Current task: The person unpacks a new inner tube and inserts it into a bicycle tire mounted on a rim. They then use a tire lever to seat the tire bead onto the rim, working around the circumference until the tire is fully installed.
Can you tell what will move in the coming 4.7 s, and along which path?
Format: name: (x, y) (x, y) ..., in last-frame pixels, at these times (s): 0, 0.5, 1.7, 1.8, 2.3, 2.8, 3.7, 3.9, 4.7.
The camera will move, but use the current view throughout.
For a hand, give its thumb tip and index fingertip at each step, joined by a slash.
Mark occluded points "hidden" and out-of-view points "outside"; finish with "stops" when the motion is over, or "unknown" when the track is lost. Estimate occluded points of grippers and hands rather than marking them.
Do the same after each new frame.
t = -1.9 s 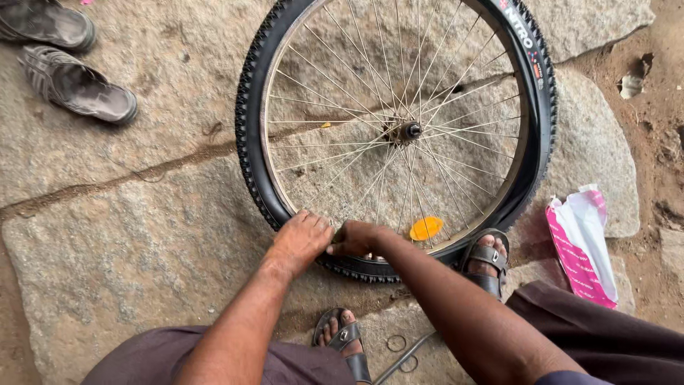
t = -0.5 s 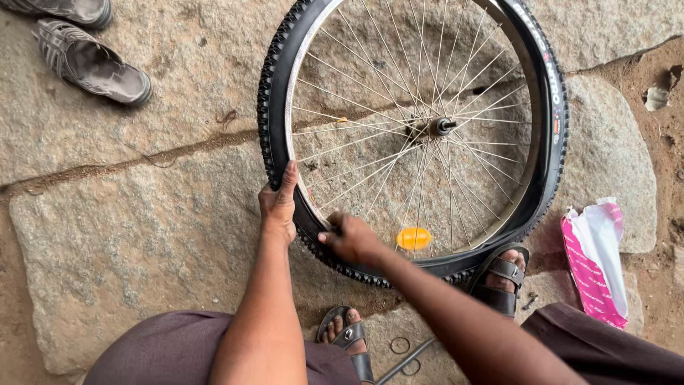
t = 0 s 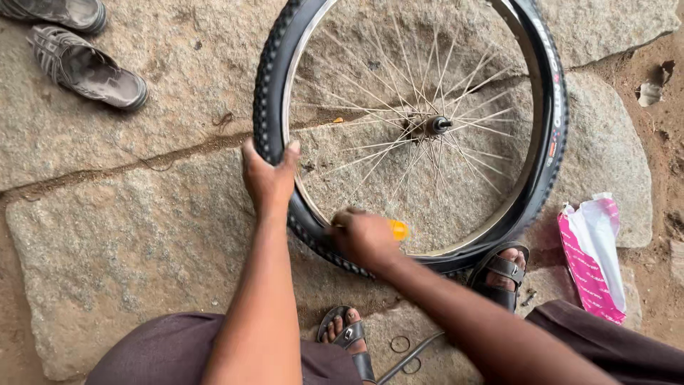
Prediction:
bicycle wheel with black knobby tire: (415, 120) (415, 123) (395, 131) (394, 129) (398, 129) (399, 130) (396, 129) (395, 131) (390, 131)
left hand: (292, 144)/(245, 136) (319, 246)/(358, 223) (263, 173)/(274, 197) (263, 165)/(269, 188) (262, 156)/(259, 186) (282, 159)/(277, 165) (354, 286)/(379, 238) (335, 265)/(358, 249) (244, 152)/(235, 179)
right hand: (330, 230)/(338, 227) (380, 261)/(367, 243) (314, 247)/(318, 240) (325, 258)/(333, 251) (337, 258)/(328, 248) (327, 254)/(328, 241) (405, 253)/(404, 249) (394, 259)/(395, 250) (349, 283)/(362, 274)

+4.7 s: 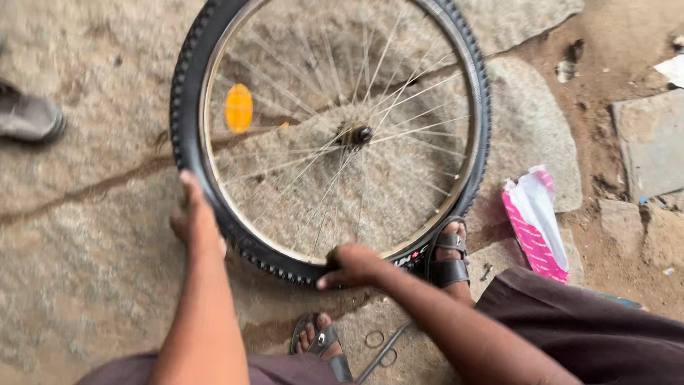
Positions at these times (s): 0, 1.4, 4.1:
bicycle wheel with black knobby tire: (338, 130) outside (346, 201)
left hand: (187, 170)/(182, 200) outside (488, 46)/outside
right hand: (319, 288)/(331, 276) (545, 220)/(514, 171) (383, 148)/(381, 96)

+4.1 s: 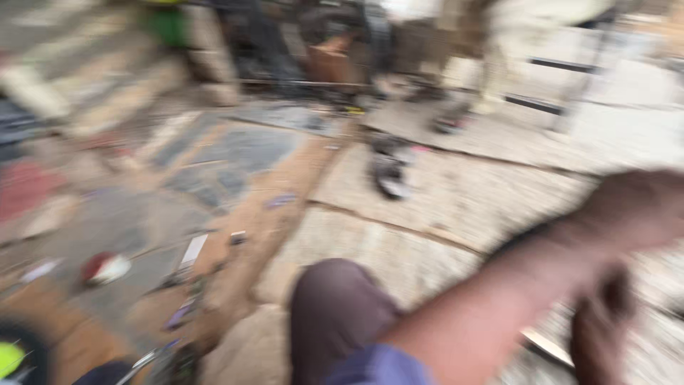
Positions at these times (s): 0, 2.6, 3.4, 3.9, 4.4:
bicycle wheel with black knobby tire: (556, 299) outside (682, 309) outside (638, 261)
metal tire lever: outside outside outside outside (508, 364)
left hand: outside (674, 232)/(635, 188) (649, 230)/(636, 154) outside (668, 205)/(634, 139)
right hand: (606, 294)/(622, 267) outside outside outside (515, 381)/(521, 373)

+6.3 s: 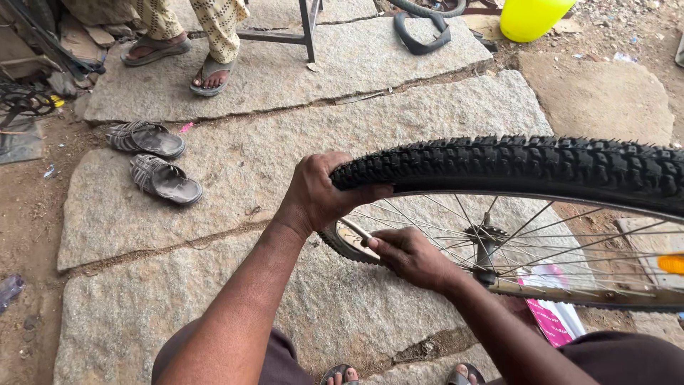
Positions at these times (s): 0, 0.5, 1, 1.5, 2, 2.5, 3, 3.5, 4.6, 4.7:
bicycle wheel with black knobby tire: (497, 227) (545, 216) (515, 226) (491, 223) (502, 212) (533, 217) (513, 224) (503, 219) (588, 221) (589, 234)
metal tire lever: (361, 234) (337, 220) (377, 282) (370, 263) (402, 255) (341, 313) (376, 277) (379, 269) (309, 298) (289, 295)
left hand: (388, 196)/(359, 188) (481, 218)/(419, 214) (417, 214)/(371, 202) (356, 220)/(333, 204) (409, 184)/(362, 193) (440, 191)/(390, 184) (403, 225)/(370, 189) (406, 226)/(369, 187) (603, 225)/(524, 199) (637, 232)/(552, 206)
right hand: (374, 244)/(369, 253) (295, 195)/(268, 207) (330, 272)/(326, 254) (351, 280)/(344, 279) (333, 267)/(315, 286) (303, 321)/(310, 333) (363, 281)/(368, 284) (366, 277)/(373, 283) (290, 277)/(273, 288) (281, 282)/(274, 292)

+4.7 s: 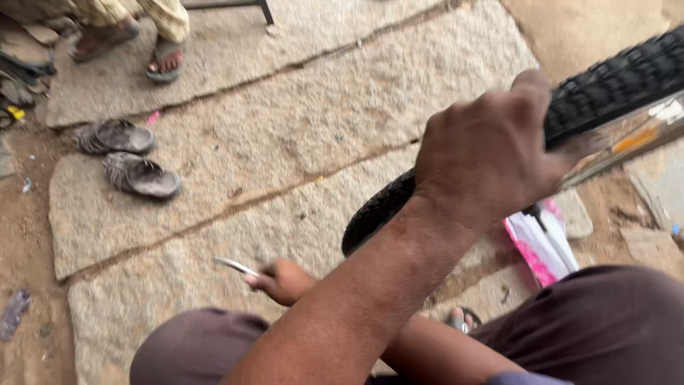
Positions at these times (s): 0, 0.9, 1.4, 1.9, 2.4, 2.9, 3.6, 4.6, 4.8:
bicycle wheel with black knobby tire: (545, 160) (480, 174) (490, 168) (546, 176) (487, 175) (420, 150) (422, 124) (440, 141) (420, 174)
metal tire lever: (242, 268) (346, 242) (346, 238) (324, 210) (327, 351) stops
left hand: (591, 151)/(509, 137) (349, 216)/(317, 172) (370, 195)/(342, 185) (516, 181)/(453, 119) (334, 197)/(311, 174) (326, 133)/(289, 96) (340, 86)/(294, 56) (308, 139)/(282, 139) (257, 195)/(246, 190)
right hand: (268, 257)/(264, 268) (352, 257)/(362, 265) (346, 244)/(352, 244) (307, 209)/(301, 208) (309, 309)/(297, 296) (417, 98)/(444, 20) (448, 38)/outside (510, 54)/(588, 30) (461, 98)/(508, 68)

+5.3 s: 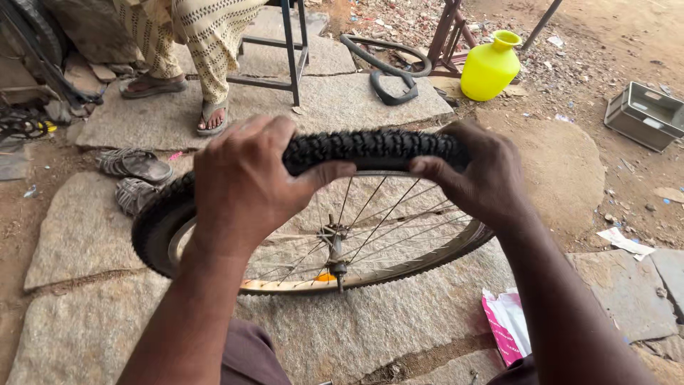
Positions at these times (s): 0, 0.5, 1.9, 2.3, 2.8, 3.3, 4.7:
bicycle wheel with black knobby tire: (333, 222) (351, 205) (414, 205) (436, 207) (438, 223) (441, 220) (443, 215)
left hand: (344, 174)/(281, 137) (260, 160)/(226, 128) (282, 213)/(266, 197) (318, 208)/(296, 186) (333, 225)/(313, 209) (350, 212)/(320, 200) (356, 215)/(337, 188)
right hand: (406, 171)/(439, 149) (451, 157)/(491, 143) (438, 174)/(475, 137) (342, 237)/(339, 227) (343, 224)/(331, 239) (353, 213)/(330, 215) (377, 224)/(361, 224)

